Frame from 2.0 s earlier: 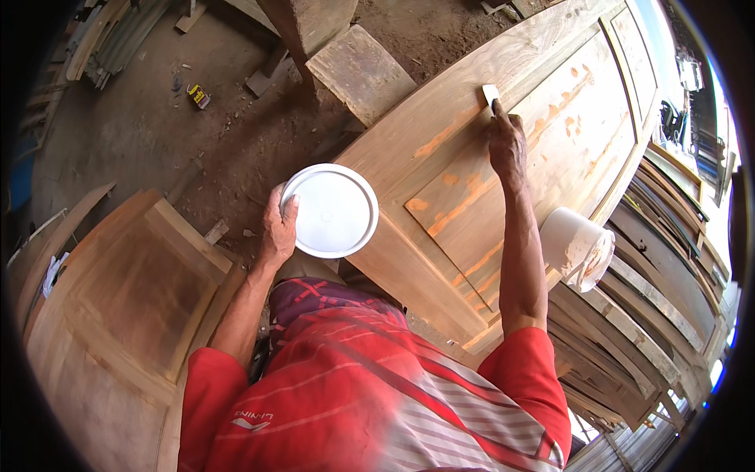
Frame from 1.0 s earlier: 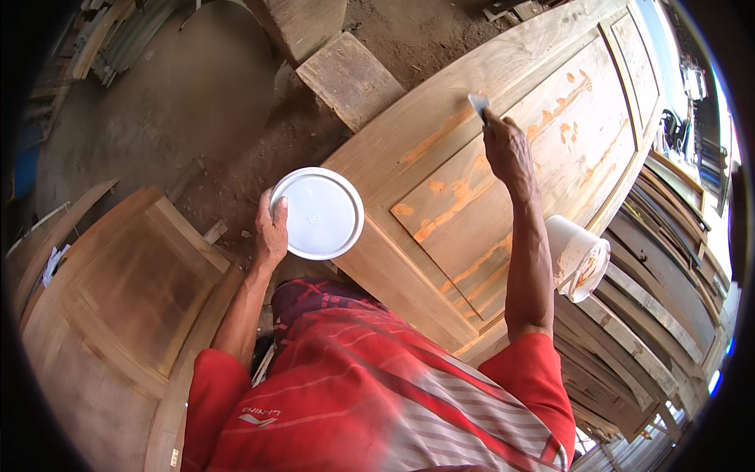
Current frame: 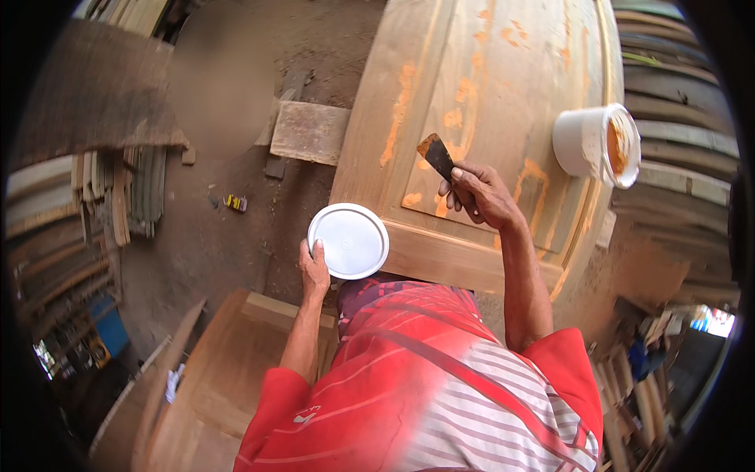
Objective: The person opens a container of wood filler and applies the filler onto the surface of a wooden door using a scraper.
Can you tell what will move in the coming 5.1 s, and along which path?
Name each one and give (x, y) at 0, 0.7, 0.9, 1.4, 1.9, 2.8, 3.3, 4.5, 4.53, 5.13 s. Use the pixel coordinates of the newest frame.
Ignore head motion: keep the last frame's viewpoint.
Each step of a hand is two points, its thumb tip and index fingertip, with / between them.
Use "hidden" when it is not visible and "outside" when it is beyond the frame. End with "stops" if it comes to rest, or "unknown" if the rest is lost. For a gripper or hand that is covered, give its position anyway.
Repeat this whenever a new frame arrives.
white round plastic lid: (348, 241) (306, 219) (296, 207) (301, 201) (267, 215) (261, 255) (261, 248) (260, 252) (258, 253) (266, 293)
metal putty scraper: (439, 158) (473, 280) (406, 306) (481, 284) (418, 230) (402, 168) (402, 173) (412, 154) (411, 155) (349, 152)
left hand: (318, 239)/(315, 236) (275, 212)/(280, 207) (263, 201)/(271, 196) (267, 196)/(276, 191) (239, 219)/(247, 215) (238, 270)/(247, 266) (240, 262)/(246, 259) (243, 265)/(250, 262) (242, 266)/(249, 263) (255, 301)/(259, 304)
right hand: (457, 172)/(444, 182) (454, 293)/(474, 284) (411, 311)/(420, 300) (480, 300)/(479, 298) (426, 250)/(420, 244) (416, 186)/(415, 172) (413, 195)/(410, 176) (420, 174)/(422, 160) (418, 171)/(419, 157) (360, 171)/(357, 150)

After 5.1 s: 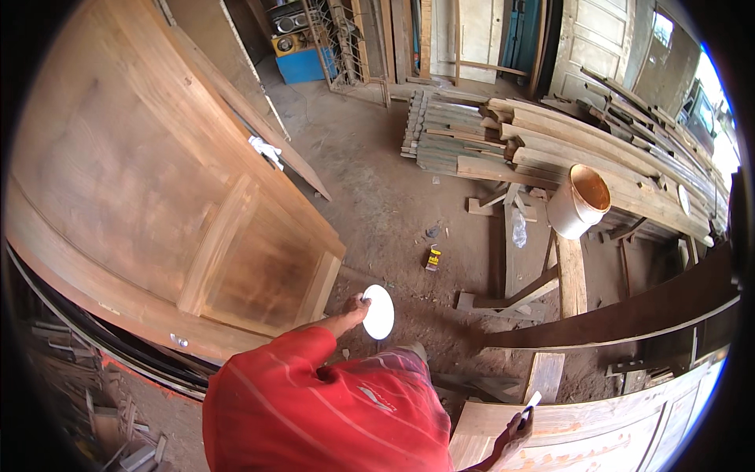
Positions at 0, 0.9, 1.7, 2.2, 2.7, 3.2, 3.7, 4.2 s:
white round plastic lid: (377, 312) (347, 352) (323, 345) (373, 343) (384, 351) (381, 339) stops
metal putty scraper: (531, 405) (482, 437) (429, 437) (495, 455) (514, 437) (543, 464) outside outside
left hand: (371, 300)/(363, 300) (336, 347)/(337, 343) (311, 335)/(313, 333) (362, 337)/(363, 329) (374, 346)/(373, 339) (373, 334)/(372, 325) (376, 330)/(376, 317) (375, 331)/(376, 319)
right hand: (520, 415)/(530, 408) (469, 448)/(482, 439) (412, 454)/(429, 444) (478, 467)/(488, 460) (510, 450)/(517, 439) outside outside outside

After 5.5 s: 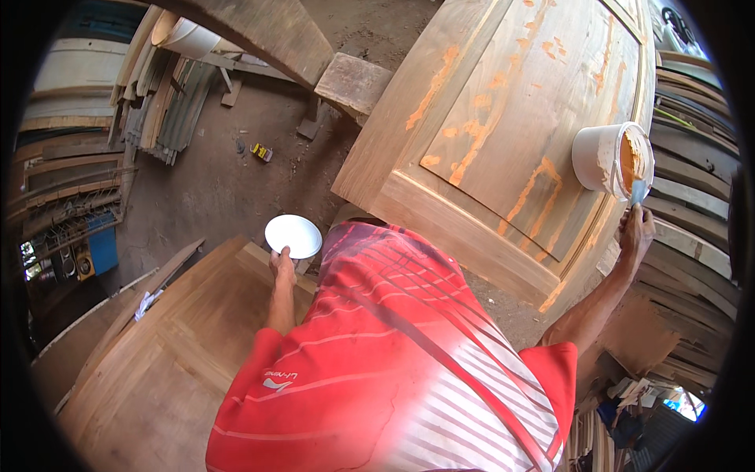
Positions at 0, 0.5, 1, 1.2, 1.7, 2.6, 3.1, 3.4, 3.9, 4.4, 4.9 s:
white round plastic lid: (294, 236) (290, 236) (289, 258) (298, 265) (300, 258) (295, 262) (270, 252) (270, 242) (270, 247) (272, 245) (274, 251)
metal putty scraper: (637, 194) (530, 179) (420, 141) (416, 132) (406, 164) (393, 194) (380, 216) (377, 216) (384, 206) (376, 208) (378, 212)
left hand: (286, 246)/(283, 243) (283, 246)/(282, 244) (284, 268)/(281, 265) (293, 272)/(292, 270) (295, 268)/(294, 267) (290, 271)/(289, 268) (263, 259)/(263, 255) (261, 250)/(260, 247) (264, 254)/(262, 250) (265, 253)/(263, 249) (267, 259)/(267, 257)
right hand: (637, 202)/(631, 209) (529, 193)/(523, 193) (434, 155)/(426, 143) (435, 143)/(426, 139) (422, 173)/(413, 167) (398, 209)/(398, 193) (378, 236)/(385, 212) (374, 231)/(385, 213) (378, 220)/(386, 220) (372, 223)/(381, 214) (370, 229)/(384, 212)

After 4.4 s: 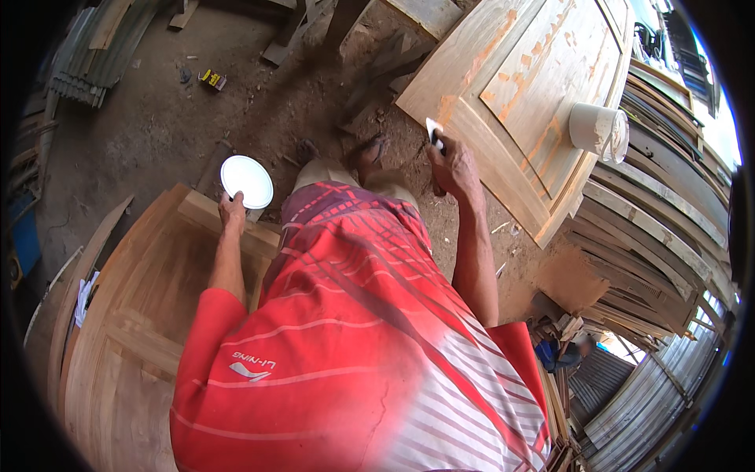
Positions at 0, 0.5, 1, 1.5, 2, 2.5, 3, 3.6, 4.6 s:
white round plastic lid: (247, 182) (251, 189) (249, 172) (249, 184) (247, 193) (259, 200) (259, 202) (296, 223) (316, 224)
metal putty scraper: (434, 132) (432, 137) (454, 113) (450, 111) (491, 58) (494, 112) (488, 109) (520, 82) (481, 106)
left hand: (239, 191)/(233, 188) (244, 199)/(240, 197) (242, 182)/(236, 178) (242, 192)/(236, 187) (241, 201)/(235, 198) (253, 210)/(248, 206) (253, 215)/(247, 212) (295, 236)/(285, 235) (312, 236)/(304, 233)
right hand: (433, 147)/(434, 140) (427, 153)/(435, 138) (453, 120)/(457, 109) (451, 123)/(448, 127) (495, 70)/(495, 76) (498, 127)/(490, 119) (498, 122)/(490, 113) (526, 98)/(521, 88) (501, 123)/(490, 104)

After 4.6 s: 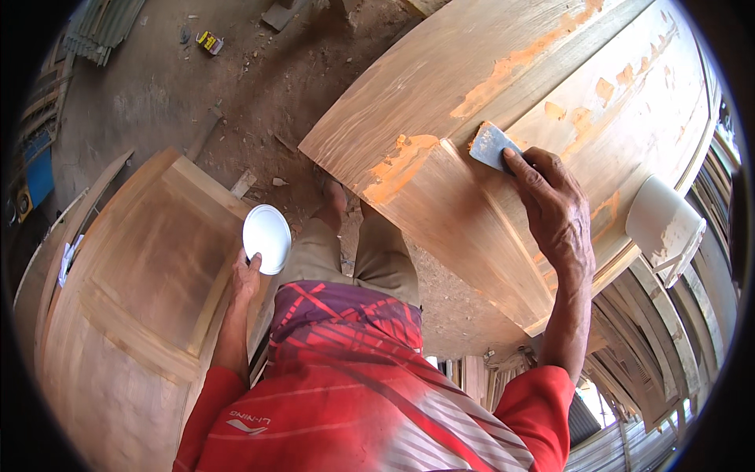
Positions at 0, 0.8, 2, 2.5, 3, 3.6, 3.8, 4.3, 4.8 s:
white round plastic lid: (267, 240) (268, 242) (276, 242) (276, 245) (275, 245) (273, 247) (267, 246) (235, 199) (205, 82)
metal putty scraper: (494, 149) (491, 143) (492, 143) (516, 126) (510, 145) (508, 145) (528, 169) (486, 236) (516, 181)
left hand: (257, 254)/(253, 246) (259, 257)/(254, 247) (268, 256)/(263, 246) (268, 258)/(262, 249) (267, 258)/(261, 249) (266, 261)/(260, 251) (261, 261)/(255, 252) (225, 217)/(222, 208) (168, 135)/(171, 122)
right hand: (524, 187)/(510, 151) (532, 184)/(512, 146) (537, 186)/(505, 145) (547, 171)/(523, 131) (540, 190)/(517, 149) (523, 187)/(516, 154) (527, 211)/(535, 177) (481, 242)/(487, 211) (510, 204)/(515, 174)

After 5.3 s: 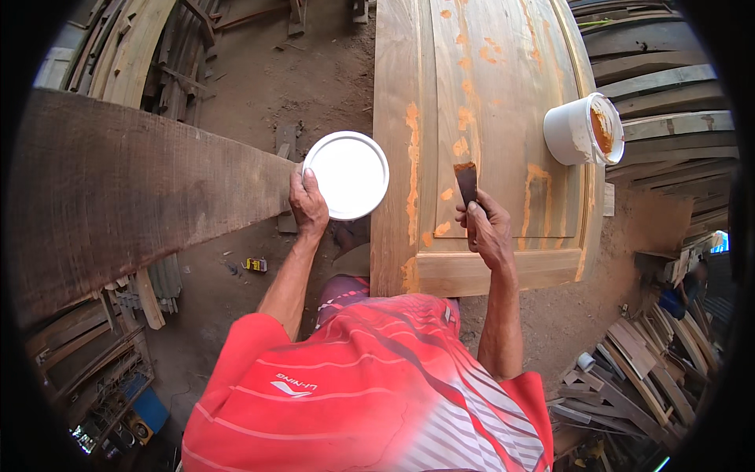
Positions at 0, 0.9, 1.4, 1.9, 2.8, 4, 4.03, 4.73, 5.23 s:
white round plastic lid: (346, 176) (354, 172) (358, 169) stops
metal putty scraper: (467, 185) (426, 62) (433, 66) (421, 77) (438, 119) (423, 72) (420, 69) (426, 112) (427, 125)
left hand: (308, 172)/(310, 166) (317, 157)/(317, 158) (320, 156)/(318, 157) (323, 154)/(322, 152) stops
right hand: (473, 204)/(465, 191) (446, 76)/(434, 62) (449, 76)/(440, 65) (434, 83)/(435, 84) (453, 139)/(455, 118) (448, 88)/(429, 71) (445, 86)/(426, 69) (446, 132)/(432, 113) (439, 137)/(430, 120)

